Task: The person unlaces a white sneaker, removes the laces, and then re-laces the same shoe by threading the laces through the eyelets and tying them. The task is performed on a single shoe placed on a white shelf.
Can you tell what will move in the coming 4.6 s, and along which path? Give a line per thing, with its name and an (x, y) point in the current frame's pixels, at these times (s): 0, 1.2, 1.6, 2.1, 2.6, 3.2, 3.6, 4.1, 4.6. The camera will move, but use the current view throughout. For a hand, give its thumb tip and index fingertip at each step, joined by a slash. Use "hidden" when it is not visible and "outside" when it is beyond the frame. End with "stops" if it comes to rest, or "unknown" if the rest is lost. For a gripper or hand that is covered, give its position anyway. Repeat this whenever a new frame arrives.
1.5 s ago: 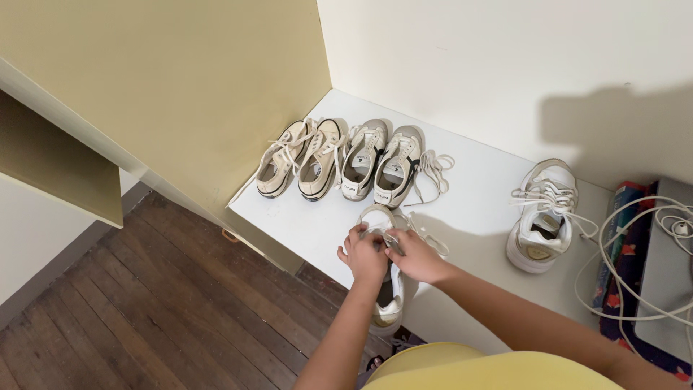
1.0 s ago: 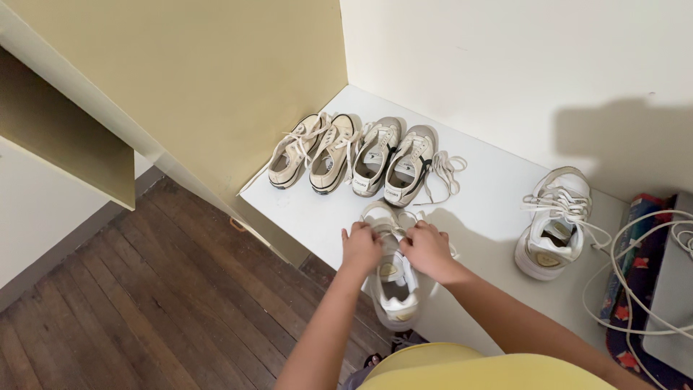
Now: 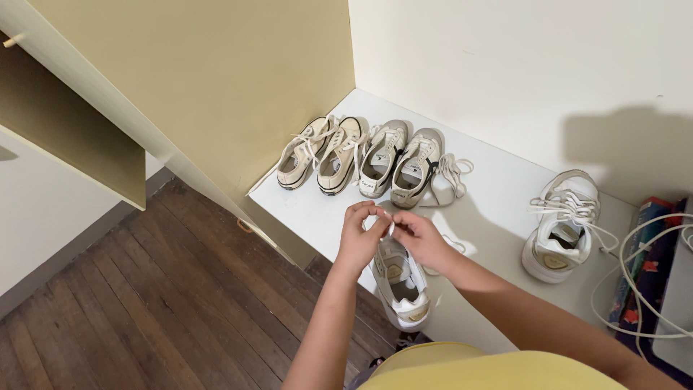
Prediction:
white shoelace: (390, 224) (378, 240) (378, 239) (374, 236) (371, 234) (366, 241) (365, 241) (366, 242) (368, 237)
left hand: (386, 219)/(382, 216) (368, 245)/(367, 239) (367, 245)/(368, 239) (369, 247)/(367, 241) (369, 240)/(364, 235) (361, 242)/(364, 242) (360, 238)/(363, 243) (359, 237)/(364, 243) (365, 240)/(363, 241)
right hand: (391, 231)/(387, 225) (383, 243)/(384, 239) (382, 240)/(386, 238) (382, 241)/(382, 238) (379, 239)/(379, 236) stops

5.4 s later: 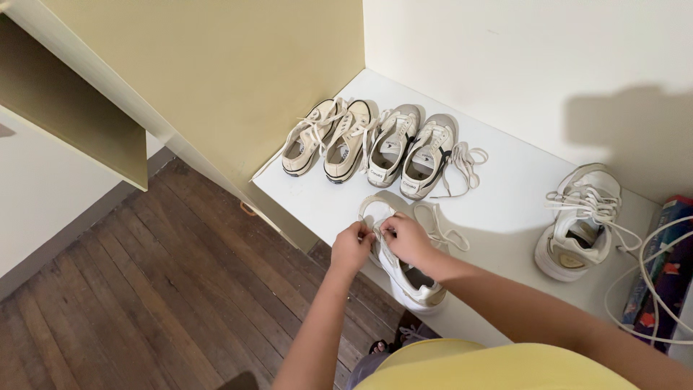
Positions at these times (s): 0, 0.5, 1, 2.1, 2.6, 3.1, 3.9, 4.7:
white shoelace: (375, 231) (348, 227) (365, 231) (308, 219) (367, 225) (354, 234) (409, 220) (474, 209)
left hand: (371, 235)/(366, 236) (319, 222)/(322, 223) (365, 237)/(361, 234) (242, 217)/(249, 218) (368, 230)/(363, 220) (349, 214)/(354, 218) (399, 258)/(367, 235) (412, 255)/(404, 235)
right hand: (385, 233)/(385, 230) (379, 245)/(376, 226) (375, 250)/(372, 222) (377, 236)/(373, 222) (379, 237)/(374, 218) (373, 238)/(372, 220) (429, 241)/(427, 235) (563, 226)/(559, 235)

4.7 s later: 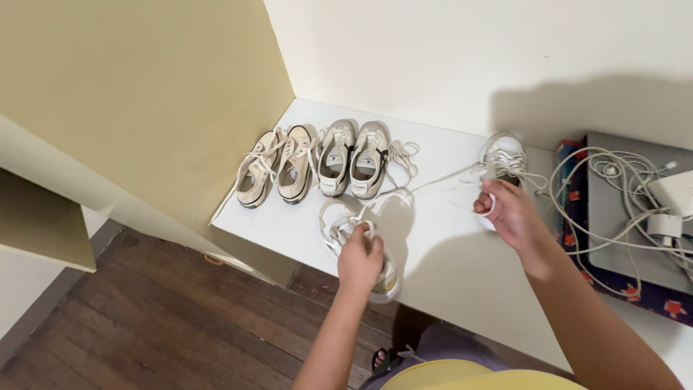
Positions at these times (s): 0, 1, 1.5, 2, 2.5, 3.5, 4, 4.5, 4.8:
white sneaker: (358, 248) (477, 305) (477, 305) (477, 305) (477, 305) (389, 253) stops
white shoelace: (417, 188) (472, 191) (464, 157) (426, 138) (401, 193) (369, 230) (372, 227) (366, 221) (370, 217)
left hand: (377, 241)/(367, 226) (432, 146)/(429, 136) (419, 13)/outside outside (341, 4)/outside (358, 241)/(353, 232) (367, 234)/(361, 231) (366, 234)/(361, 232) (355, 212)/(357, 213)
right hand: (488, 184)/(488, 192) (472, 115)/(457, 122) outside/(425, 27) outside (353, 130)/(345, 140) (361, 239)/(368, 236) (361, 225)/(364, 229) (345, 213)/(350, 217) (349, 185)/(348, 196)

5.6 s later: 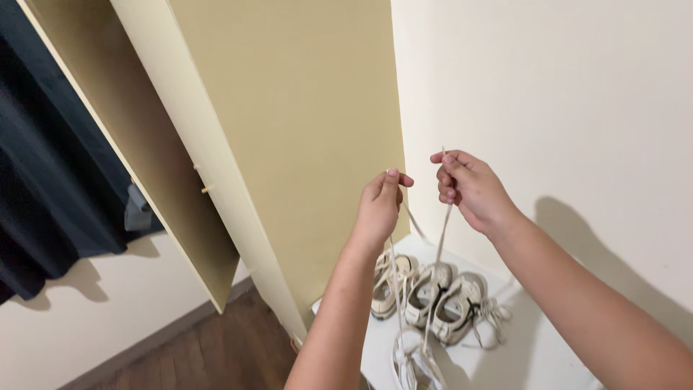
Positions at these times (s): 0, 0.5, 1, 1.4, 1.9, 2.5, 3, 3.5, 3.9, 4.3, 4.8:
white sneaker: (417, 366) (417, 366) (417, 366) (417, 366) (417, 353) (420, 350) (422, 348) (423, 350) (423, 352) (422, 354) (428, 379)
white shoelace: (435, 265) (433, 245) (441, 243) (442, 273) (423, 313) (418, 320) (421, 315) (424, 314) (426, 316) (432, 307) (477, 272)
left hand: (393, 170)/(410, 186) (385, 130)/(400, 125) (388, 153)/(396, 135) (412, 230)/(409, 213) (423, 324)/(415, 302) (433, 337)/(409, 310) (436, 336)/(405, 304) (433, 326)/(403, 306) (433, 329)/(405, 307) (427, 317)/(405, 299) (414, 189)/(430, 191)
right hand: (447, 156)/(435, 165) (426, 138)/(413, 148) (431, 159)/(420, 169) (439, 198)/(430, 206) (433, 322)/(435, 321) (430, 324)/(431, 323) (436, 323)/(435, 323) (438, 322)/(436, 325) (441, 323)/(437, 325) (446, 307)/(444, 308) (499, 166)/(499, 179)

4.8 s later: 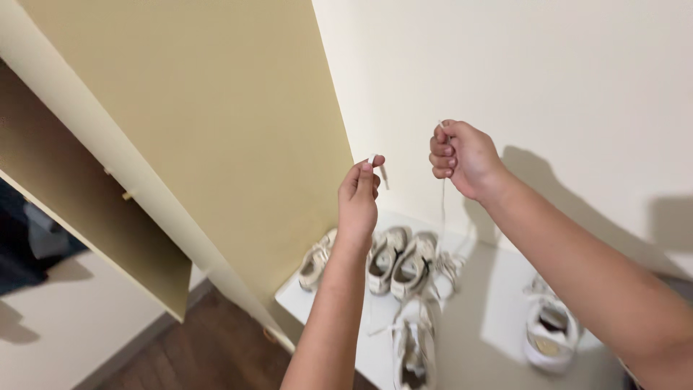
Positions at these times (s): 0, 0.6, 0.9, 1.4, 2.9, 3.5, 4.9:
white sneaker: (414, 349) (414, 349) (414, 349) (414, 349) (407, 324) (408, 325) hidden
white shoelace: (442, 238) (421, 216) (432, 232) (426, 292) (398, 292) (410, 288) (404, 227)
left hand: (366, 166)/(383, 165) (361, 94)/(374, 88) (371, 130)/(378, 125) (386, 260)/(388, 256) (417, 305)/(388, 286) (413, 304)/(379, 290) (362, 113)/(367, 99)
right hand: (445, 128)/(447, 141) (410, 94)/(401, 101) (422, 107)/(412, 119) (420, 249)/(423, 253) (419, 296)/(418, 290) (423, 287)/(421, 279) (406, 87)/(395, 104)

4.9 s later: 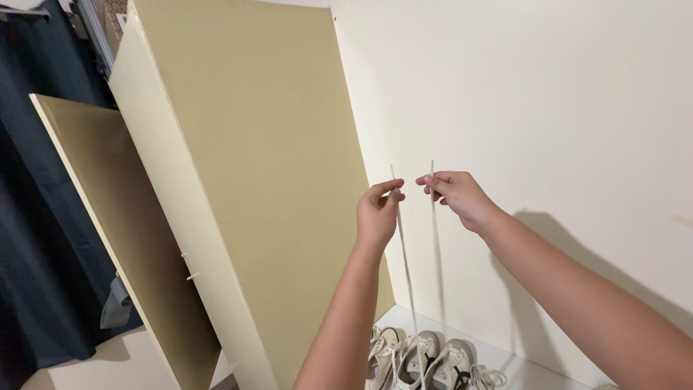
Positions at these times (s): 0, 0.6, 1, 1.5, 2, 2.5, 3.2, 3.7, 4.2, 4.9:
white sneaker: hidden hidden hidden hidden (425, 383) (425, 383) (419, 361) (429, 385) (429, 386) (419, 381)
white shoelace: (424, 276) (423, 268) (421, 262) (421, 255) (440, 306) (418, 344) (440, 352) (413, 367) (415, 375) (410, 373)
left hand: (397, 192)/(401, 184) (404, 176)/(404, 174) (402, 167)/(401, 168) (391, 177)/(390, 178) (372, 243)/(373, 244) (366, 339)/(366, 332) (415, 373)/(410, 366) outside/(409, 383) outside/(409, 385) (409, 382)/(409, 385)
right hand: (427, 178)/(419, 188) (413, 172)/(415, 185) (410, 168)/(411, 179) (411, 172)/(416, 185) (415, 245)/(418, 252) (437, 336)/(427, 337) (471, 281)/(464, 283) (436, 388)/(435, 386) (425, 384)/(427, 381) (420, 385)/(421, 382)

